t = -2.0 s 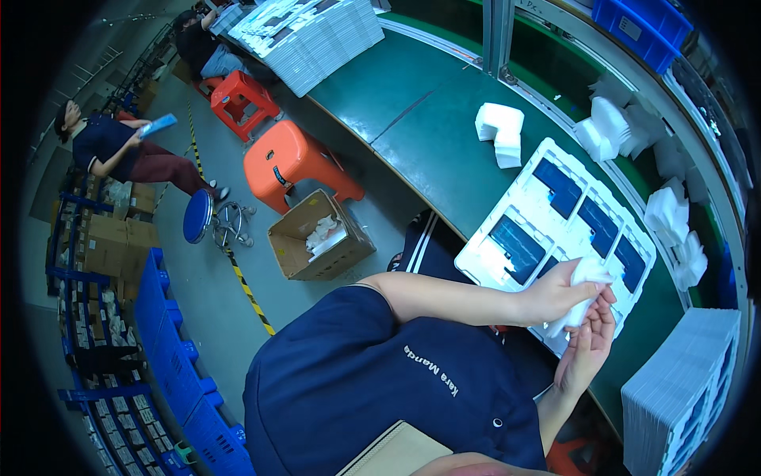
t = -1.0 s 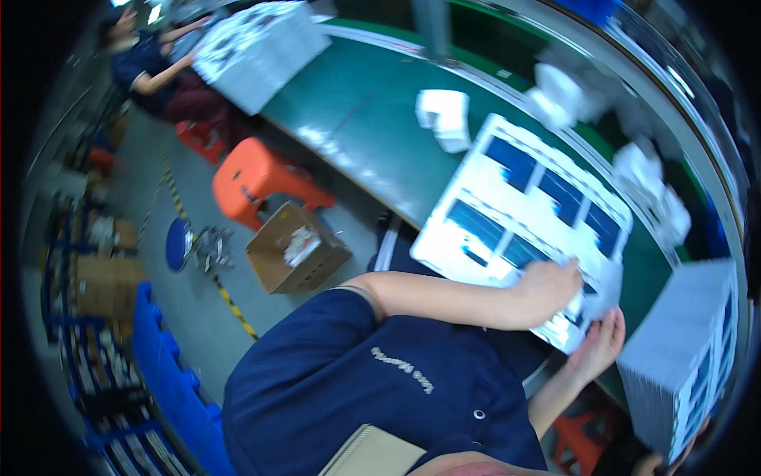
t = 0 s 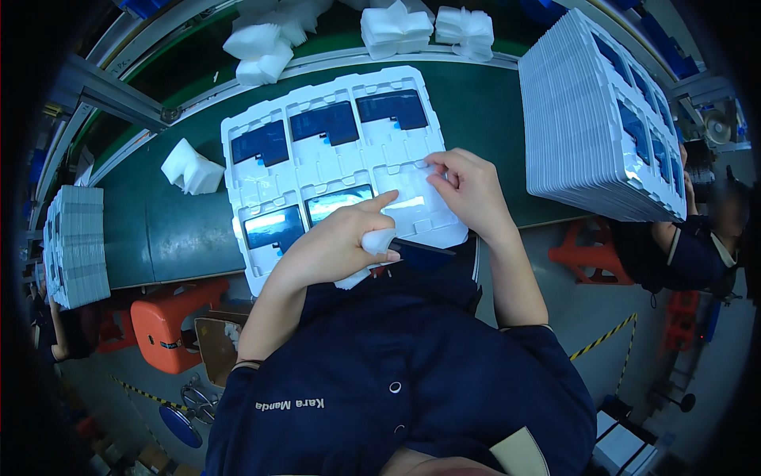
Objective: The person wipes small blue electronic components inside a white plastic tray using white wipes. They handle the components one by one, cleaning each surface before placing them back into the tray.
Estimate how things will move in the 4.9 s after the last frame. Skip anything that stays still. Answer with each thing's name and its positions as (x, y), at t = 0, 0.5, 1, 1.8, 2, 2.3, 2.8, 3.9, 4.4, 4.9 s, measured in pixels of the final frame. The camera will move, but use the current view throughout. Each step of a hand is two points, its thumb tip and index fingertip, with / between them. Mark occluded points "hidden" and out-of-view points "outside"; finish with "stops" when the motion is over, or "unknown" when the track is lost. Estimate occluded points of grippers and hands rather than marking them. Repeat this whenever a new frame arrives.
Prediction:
bunch of white foam wipes: (375, 246) (364, 230) (247, 215) (286, 187) (268, 175) (252, 155) (265, 175) (226, 235) (187, 210) (252, 146)
dark blue L-shaped component: (422, 251) (405, 211) (395, 195) hidden hidden hidden hidden (413, 222) stops
dark blue L-shaped component: (260, 144) (260, 144) (260, 144) (260, 144) (260, 144) (260, 144) (295, 166) (264, 218) (266, 182) hidden
single white foam wipe: hidden hidden hidden hidden (283, 163) (316, 148) (335, 156) (245, 181) hidden hidden
left hand: (396, 263)/(371, 249) (398, 218)/(397, 199) (261, 184)/(267, 172) (281, 167)/(293, 158) (272, 161)/(277, 154) (258, 155)/(251, 143) (277, 187)/(260, 166) (252, 222)/(255, 206) (179, 185)/(188, 171) (243, 125)/(255, 118)
right hand: (436, 181)/(432, 161) (442, 238)/(432, 210) (436, 217)/(424, 196) (356, 180)/(346, 143) (301, 187)/(296, 163) (317, 128)/(316, 125) (340, 139)/(334, 135) (276, 200)/(253, 165) (301, 197)/(278, 177) (290, 127)/(282, 123)

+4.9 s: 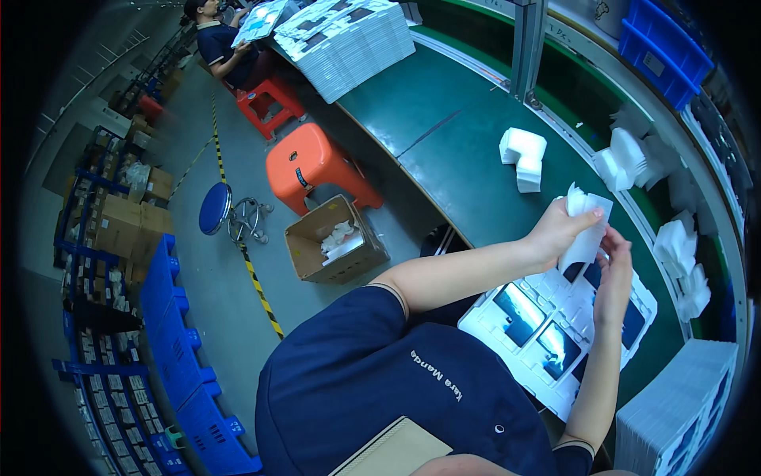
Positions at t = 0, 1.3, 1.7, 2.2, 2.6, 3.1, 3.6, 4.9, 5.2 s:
bunch of white foam wipes: (585, 224) (555, 292) (568, 275) (567, 220) (602, 264) (605, 319) (609, 298) (547, 206) (498, 262)
dark blue L-shaped component: (593, 275) (579, 333) (601, 311) (597, 286) (607, 280) stops
dark blue L-shaped component: (633, 324) (633, 324) (633, 324) (633, 324) (633, 324) (633, 324) (639, 331) (625, 311) (627, 307)
single white foam wipe: (590, 238) (601, 289) (609, 289) hidden hidden hidden hidden hidden hidden
single white foam wipe: hidden hidden hidden hidden (604, 275) (646, 329) (638, 325) hidden hidden
left hand: (599, 212)/(601, 213) (558, 316)/(563, 303) (580, 303)/(585, 294) (595, 207)/(596, 204) (625, 256)/(621, 260) (599, 311)/(615, 298) (608, 314)/(608, 295) (568, 217)/(566, 210) (511, 257)/(521, 233)
right hand: (607, 246)/(600, 230) (606, 299)/(616, 287) (587, 339)/(610, 320) (589, 313)/(598, 291) (620, 299)/(634, 280) (649, 348)/(653, 339) (641, 331)/(643, 324) (609, 332)/(618, 309) (607, 332)/(616, 309)

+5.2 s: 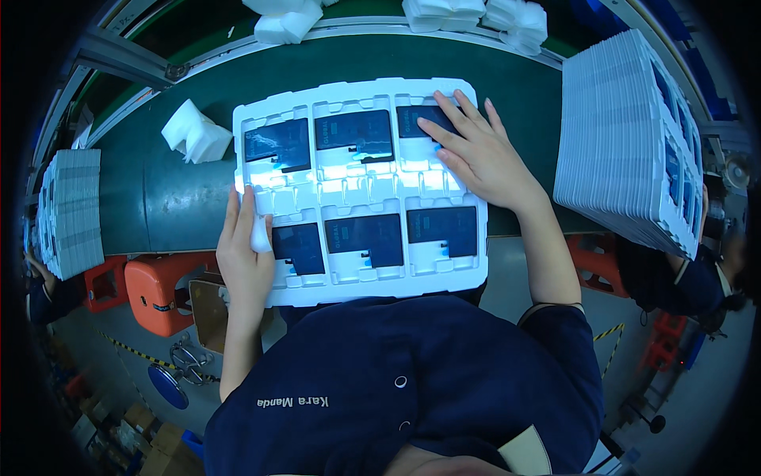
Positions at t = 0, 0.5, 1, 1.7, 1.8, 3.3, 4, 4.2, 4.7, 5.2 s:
bunch of white foam wipes: (260, 233) (256, 222) (264, 221) (264, 223) (263, 227) (267, 217) (265, 249) (267, 247) (294, 257) (295, 232)
white plastic tray of components: (671, 140) (671, 140) (683, 150) (661, 163) (658, 152) (362, 174) stops
dark blue L-shaped component: hidden (670, 170) (661, 166) (646, 159) (638, 158) (314, 228) (320, 234) stops
dark blue L-shaped component: hidden (694, 202) (689, 205) (680, 211) (674, 209) (378, 216) stops
dark blue L-shaped component: hidden (707, 224) (702, 234) (694, 248) hidden (468, 199) (477, 179) stops
dark blue L-shaped component: hidden (671, 102) (661, 91) (645, 75) (639, 72) (293, 127) (284, 135) stops
dark blue L-shaped component: hidden (694, 135) (691, 134) (685, 131) (679, 127) (361, 109) stops
dark blue L-shaped component: hidden (708, 162) (706, 167) (703, 175) (698, 167) (442, 96) (437, 91) stops
single white foam wipe: hidden hidden hidden hidden hidden hidden (282, 273) (292, 254) (335, 207) (334, 193)
left hand: (264, 215)/(250, 188) (259, 209)/(245, 180) (261, 214)/(249, 177) (255, 222)/(248, 178) (255, 221)/(247, 180) (269, 218)/(244, 188) (267, 235)/(282, 185) (268, 220)/(285, 196) (280, 256)/(278, 231) (297, 250)/(281, 219)
right hand: (439, 153)/(426, 123) (668, 241)/(684, 249) (676, 218)/(684, 210) (578, 235)/(635, 205) (600, 272)/(691, 213) (500, 222)/(505, 192) (340, 256)/(337, 211) (309, 247)/(315, 222) (369, 196)/(377, 170) (369, 188)/(376, 160)

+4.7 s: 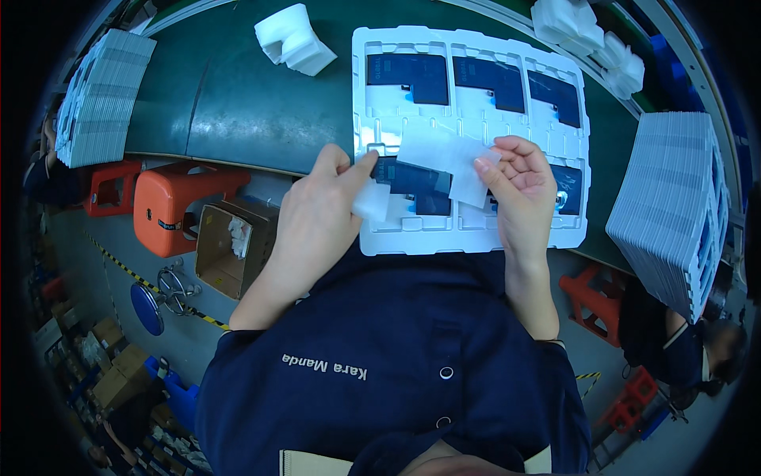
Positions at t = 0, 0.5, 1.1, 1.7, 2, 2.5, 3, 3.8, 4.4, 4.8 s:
bunch of white foam wipes: (372, 200) (384, 174) (352, 230) (273, 157) (402, 168) (480, 205) (438, 223) (411, 157) (434, 171) (481, 169)
dark blue L-shaped component: (414, 183) (424, 185) (414, 239) (406, 181) (410, 172) (418, 150) stops
dark blue L-shaped component: (509, 181) (509, 181) (509, 181) (509, 181) (509, 181) (509, 181) (507, 216) (516, 187) (476, 158) (476, 158)
single white foam wipe: (449, 161) (452, 147) (413, 182) hidden hidden hidden hidden hidden hidden hidden
single white foam wipe: hidden hidden hidden hidden (433, 181) (543, 159) (491, 179) hidden hidden hidden
single white foam wipe: hidden hidden hidden hidden hidden hidden hidden hidden (451, 196) (498, 194)
left hand: (356, 194)/(363, 167) (378, 193)/(373, 156) (374, 256)/(366, 223) (288, 118)/(308, 92) (418, 131)/(442, 124) (469, 208)/(469, 167) (456, 230)/(440, 209) (456, 159)/(449, 155) (447, 127)/(472, 130) (499, 136)/(504, 144)
right hand: (481, 163)/(494, 142) (482, 155)/(494, 133) (449, 174)/(462, 146) (419, 226)/(417, 178) (450, 208)/(457, 174) (565, 179)/(576, 165) (520, 182)/(527, 162) (510, 228)/(517, 184) (546, 183)/(564, 151) (513, 201)/(521, 186)

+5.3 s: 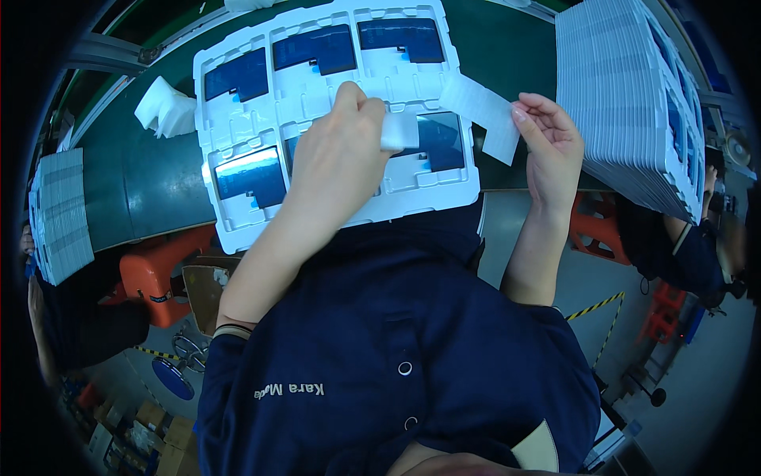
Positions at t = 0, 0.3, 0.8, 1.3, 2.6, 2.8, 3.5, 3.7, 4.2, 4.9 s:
bunch of white foam wipes: (400, 132) (351, 183) (355, 177) (211, 141) (251, 93) (246, 82) (190, 162) (192, 139) (155, 151) (227, 106)
dark blue L-shaped component: (430, 139) (419, 177) (415, 189) (418, 136) (449, 159) stops
dark blue L-shaped component: (235, 76) (235, 76) (235, 76) (235, 76) (235, 76) (237, 111) (190, 177) (195, 153) (236, 111) (244, 102)
single white foam wipe: (485, 114) (428, 130) (418, 132) hidden hidden hidden hidden hidden hidden hidden
single white foam wipe: hidden hidden hidden hidden (286, 56) (291, 50) (248, 108) hidden hidden hidden
left hand: (385, 146)/(378, 115) (371, 195)/(362, 170) (391, 194)/(374, 185) (242, 121)/(243, 103) (250, 109)/(237, 90) (251, 104)/(237, 86) (224, 168)/(219, 158) (226, 133)/(225, 119) (150, 118)/(169, 98) (215, 74)/(240, 56)
right hand: (519, 113)/(521, 95) (466, 109)/(463, 88) (443, 187)/(446, 145) (435, 172)/(415, 134) (307, 35)/(305, 29) (317, 33)/(316, 26) (271, 101)/(256, 68) (288, 154)/(247, 128) (286, 126)/(266, 100) (289, 97)/(288, 73)

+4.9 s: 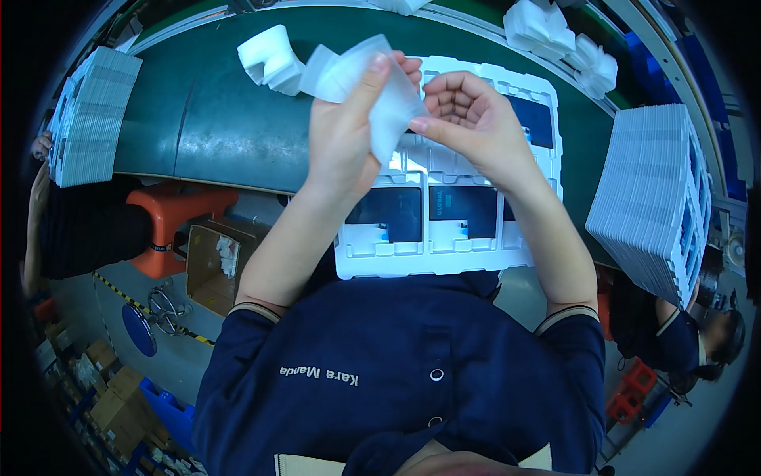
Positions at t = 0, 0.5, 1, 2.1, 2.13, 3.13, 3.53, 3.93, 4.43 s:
bunch of white foam wipes: (369, 93) (438, 90) (406, 104) (348, 69) (347, 69) (507, 119) (473, 123) (476, 128) (477, 110)
dark blue L-shaped component: (387, 98) (404, 96) stops
dark blue L-shaped component: (452, 100) (452, 100) (459, 122) (454, 106) (452, 106) (460, 105) stops
dark blue L-shaped component: (533, 119) (533, 119) (533, 119) (533, 119) (533, 119) (533, 119) (518, 166) (511, 172) (517, 132)
single white foam wipe: (395, 109) (495, 78) (456, 93) hidden hidden hidden hidden hidden hidden
single white foam wipe: hidden hidden hidden hidden hidden (574, 106) (518, 122) (514, 122) hidden
left hand: (378, 59)/(394, 54) (434, 113)/(425, 78) (421, 128)/(407, 109) (380, 45)/(395, 50) (378, 44)/(395, 49) (500, 136)/(488, 107) (485, 159)/(472, 135) (489, 169)/(475, 152) (514, 125)/(495, 126)
right hand: (425, 113)/(424, 90) (518, 79)/(513, 68) (485, 93)/(484, 82) (464, 137)/(464, 107) (463, 137)/(464, 108) (591, 127)/(590, 116) (536, 127)/(540, 109) (535, 127)/(538, 101) (522, 173)/(537, 137)

